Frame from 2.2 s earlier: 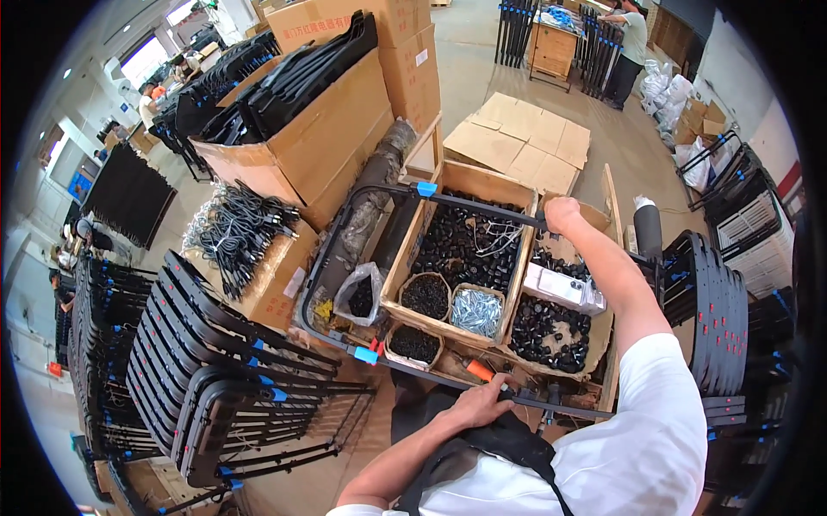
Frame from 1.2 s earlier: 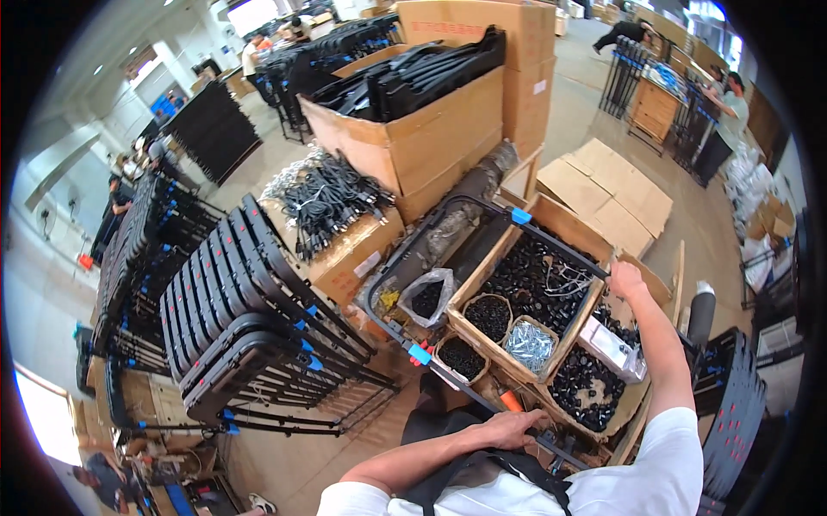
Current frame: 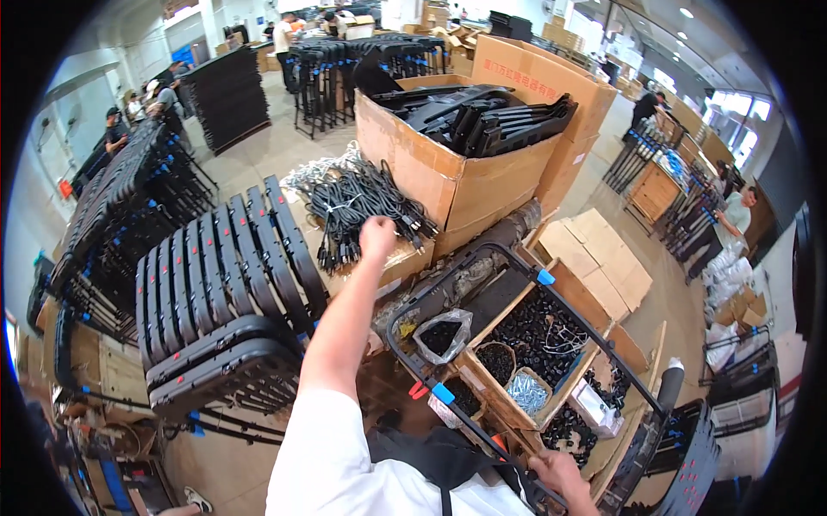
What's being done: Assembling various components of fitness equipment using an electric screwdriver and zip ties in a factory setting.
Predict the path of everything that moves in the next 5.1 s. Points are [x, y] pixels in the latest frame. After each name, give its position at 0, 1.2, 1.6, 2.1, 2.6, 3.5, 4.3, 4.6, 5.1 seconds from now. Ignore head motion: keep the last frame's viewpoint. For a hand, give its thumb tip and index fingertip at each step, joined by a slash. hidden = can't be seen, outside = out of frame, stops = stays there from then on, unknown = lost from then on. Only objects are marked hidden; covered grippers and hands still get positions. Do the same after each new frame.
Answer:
black U-shaped metal tube frame with blue tape: [443, 393] [453, 404] [450, 393] [450, 399] [451, 401] [454, 402] stops
black power cord: hidden [331, 72] [470, 313] [472, 367] [478, 366] stops
left hand: [390, 220]/[388, 221] [346, 102]/[351, 106] [477, 317]/[467, 335] [468, 379]/[453, 381] [469, 382]/[456, 382] stops
right hand: [531, 464]/[539, 463] [532, 474]/[549, 473] [531, 469]/[551, 465] [521, 468]/[532, 478] [527, 465]/[542, 464] [527, 490]/[538, 487] [539, 471]/[542, 483] [523, 493]/[534, 495] [530, 482]/[533, 479]

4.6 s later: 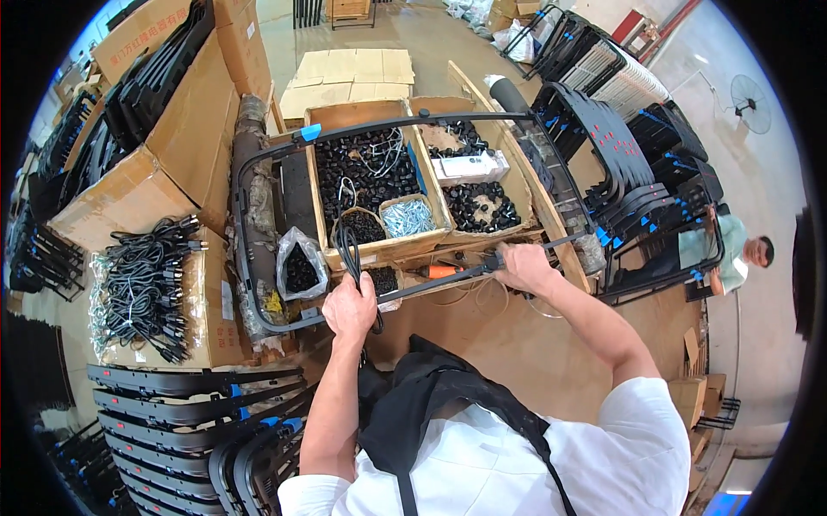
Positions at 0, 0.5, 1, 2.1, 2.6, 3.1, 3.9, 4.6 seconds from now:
black U-shaped metal tube frame with blue tape: [377, 298] [377, 298] [378, 297] [369, 300] [354, 306] stops
black power cord: [349, 258] [348, 254] [351, 256] [347, 259] [381, 261] [373, 262] [388, 246] [408, 330]
left hand: [365, 275]/[356, 285] [364, 273]/[355, 284] [366, 274]/[356, 287] [363, 280]/[361, 288] [384, 297]/[388, 312] [372, 296]/[377, 312] [351, 355]/[325, 331] [356, 356]/[377, 344]
right hand: [505, 277]/[513, 268] [498, 266]/[496, 261] [509, 269]/[511, 269] [476, 256]/[488, 247] [388, 205]/[366, 215] [378, 186]/[371, 198] [392, 249]/[402, 276] [425, 332]/[439, 350]

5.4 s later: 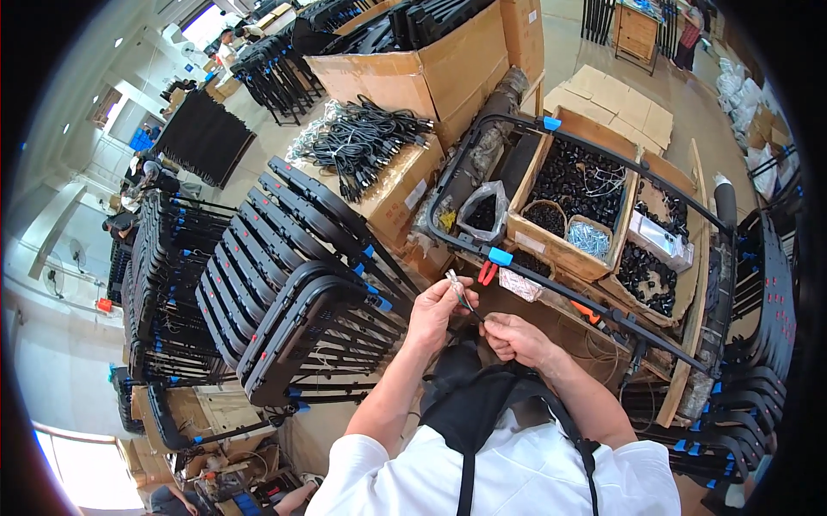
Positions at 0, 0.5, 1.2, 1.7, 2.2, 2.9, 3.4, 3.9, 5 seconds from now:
black power cord: [476, 316] [464, 300] [456, 287] [455, 282] [457, 273] [453, 269] [457, 270] [462, 242] [461, 239]
left hand: [457, 285]/[468, 281] [449, 266]/[458, 269] [458, 254]/[466, 262] [455, 254]/[461, 263] [427, 264]/[428, 260] [449, 296]/[453, 306] [442, 293]/[451, 291] [454, 264]/[459, 269] [454, 263]/[456, 268]
right hand: [486, 323]/[489, 342] [469, 304]/[468, 316] [464, 291]/[462, 304] [462, 289]/[460, 301] [460, 275]/[453, 281] [469, 231]/[481, 237] [505, 210]/[498, 217] [471, 202]/[471, 209] [470, 201]/[471, 207]

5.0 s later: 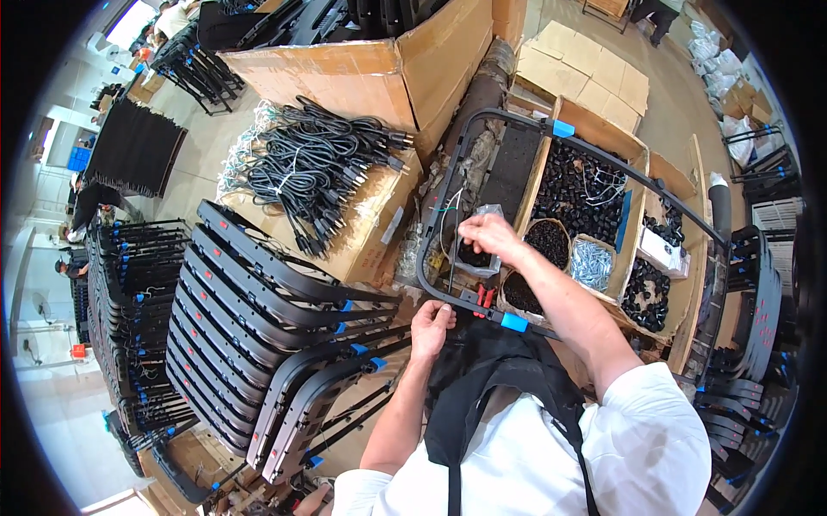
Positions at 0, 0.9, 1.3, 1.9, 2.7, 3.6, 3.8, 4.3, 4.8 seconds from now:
black power cord: [452, 277] [448, 286] [447, 281] [456, 277] [458, 280] [449, 292] [444, 294] [439, 303] [438, 303]
small black plastic cord clip: hidden hidden [479, 240] [470, 307] [454, 300] [440, 301] stops
left hand: [447, 305]/[450, 309] [445, 304]/[448, 306] [448, 301]/[450, 302] [454, 294]/[457, 299] [451, 291]/[450, 291] [446, 307]/[448, 305] [442, 307]/[445, 303] [442, 310]/[448, 309] [440, 310]/[447, 311]
right hand: [460, 231]/[460, 234] [472, 245]/[473, 247] [480, 241]/[481, 237] [476, 314]/[473, 307] [457, 295]/[453, 291] [445, 308]/[444, 300] [442, 306]/[441, 297] [446, 310]/[441, 302] [443, 311]/[441, 307]

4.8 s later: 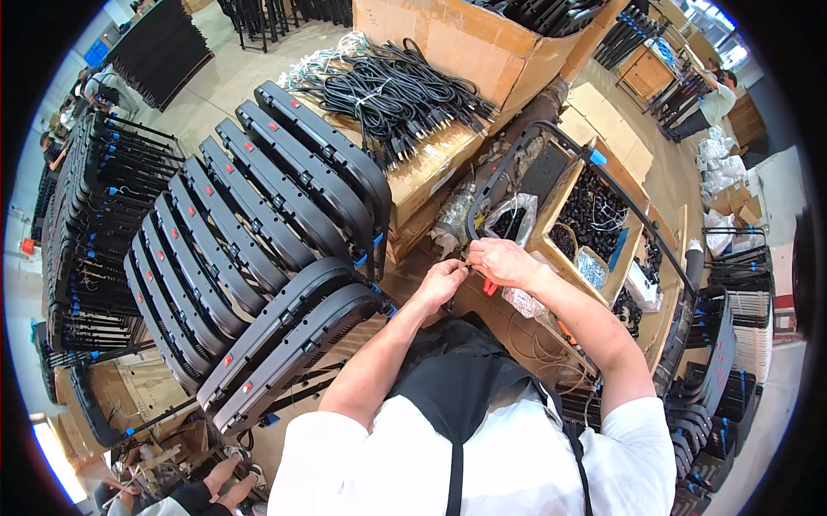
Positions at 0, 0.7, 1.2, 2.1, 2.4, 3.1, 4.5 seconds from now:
black power cord: [469, 262] [478, 266] [458, 269] [474, 261] [470, 262] [461, 258] [501, 233]
red-handled pliers: [491, 285] [491, 285] [463, 278] [472, 302] [471, 299] [470, 303] [462, 288]
small black plastic cord clip: [467, 264] [468, 276] [451, 278] [469, 275] [468, 273] [465, 269] [482, 265]
left hand: [466, 270]/[470, 274] [466, 277]/[467, 283] [453, 280]/[455, 285] [469, 274]/[471, 281] [465, 274]/[468, 283] [457, 271]/[462, 275] [504, 238]/[488, 236]
right hand: [476, 268]/[474, 264] [482, 301]/[495, 293] [459, 289]/[459, 290] [470, 329]/[486, 295] [470, 333]/[485, 292] [465, 336]/[485, 295] [435, 301]/[479, 279]

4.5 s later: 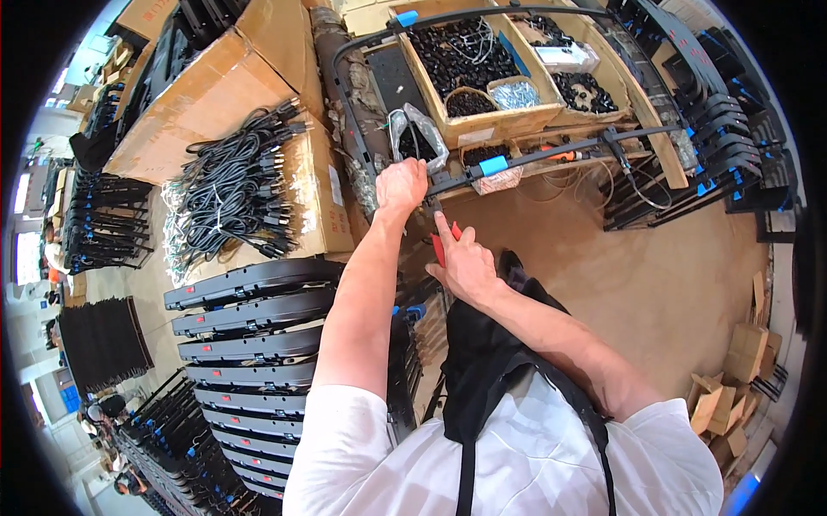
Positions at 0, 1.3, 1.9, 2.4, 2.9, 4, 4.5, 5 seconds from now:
red-handled pliers: [442, 236] [447, 233] [450, 242] [468, 204] [458, 190] stops
left hand: [424, 163]/[414, 174] [419, 156]/[411, 169] [416, 158]/[409, 171] [427, 161]/[418, 174] [430, 159]/[421, 170] [104, 175]/[101, 186] [97, 167]/[96, 174] unknown
right hand: [436, 270]/[444, 216] [447, 264]/[446, 211] [466, 269]/[459, 233] [462, 221]/[470, 212] [473, 206]/[467, 215] [533, 159]/[524, 152] [529, 166]/[523, 164] [514, 163]/[507, 156]

